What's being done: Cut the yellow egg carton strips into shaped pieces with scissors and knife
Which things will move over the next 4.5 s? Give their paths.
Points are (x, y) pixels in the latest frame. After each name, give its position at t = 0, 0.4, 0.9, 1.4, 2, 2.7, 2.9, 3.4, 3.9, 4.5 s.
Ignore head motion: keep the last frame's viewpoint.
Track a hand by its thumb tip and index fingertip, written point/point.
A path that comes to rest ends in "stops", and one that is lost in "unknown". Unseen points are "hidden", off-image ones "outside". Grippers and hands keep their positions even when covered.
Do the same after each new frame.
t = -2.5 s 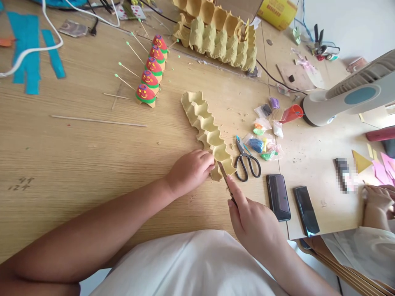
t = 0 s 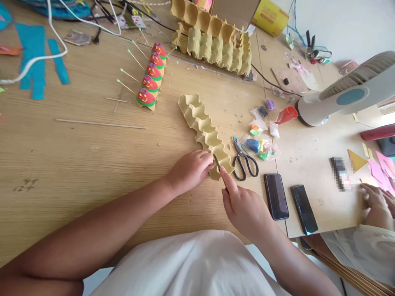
small metal craft knife: (219, 168) (219, 169) (223, 176) (225, 179) (225, 179) (229, 180) (227, 178) (227, 178) (228, 178) (228, 170)
right hand: (228, 193)/(224, 171) (228, 193)/(224, 171) (230, 197)/(224, 175) (230, 198)/(226, 176) (236, 204)/(229, 181) (238, 202)/(231, 177) (238, 201)/(231, 177) (238, 202)/(231, 177) (241, 200)/(231, 177) (255, 196)/(232, 168)

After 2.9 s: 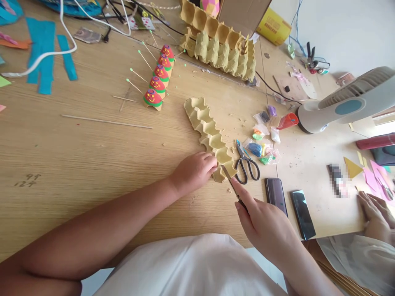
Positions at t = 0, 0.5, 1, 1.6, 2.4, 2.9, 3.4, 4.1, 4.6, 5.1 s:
small metal craft knife: (230, 181) (230, 181) (231, 180) (231, 173) (229, 171) (235, 184) (233, 183) (229, 180) (226, 174) (224, 174)
right hand: (241, 203)/(234, 179) (241, 204)/(234, 180) (243, 203)/(234, 179) (258, 199)/(235, 171) (259, 198)/(233, 169) (245, 200)/(235, 176) (238, 201)/(234, 177) (237, 200)/(231, 176) (234, 198)/(228, 173) (231, 195)/(227, 173)

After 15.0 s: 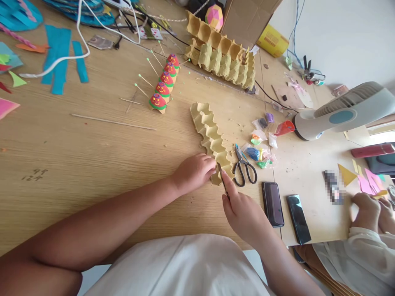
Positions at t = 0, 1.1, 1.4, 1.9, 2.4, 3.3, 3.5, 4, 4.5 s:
small metal craft knife: (221, 174) (223, 178) (221, 172) (230, 186) (227, 185) (222, 176) stops
right hand: (226, 195)/(223, 172) (227, 199)/(224, 175) (226, 194)/(223, 171) (237, 206)/(231, 179) (233, 204)/(228, 178) (229, 204)/(226, 177) (227, 203)/(225, 177) (229, 202)/(224, 177) (231, 200)/(225, 177)

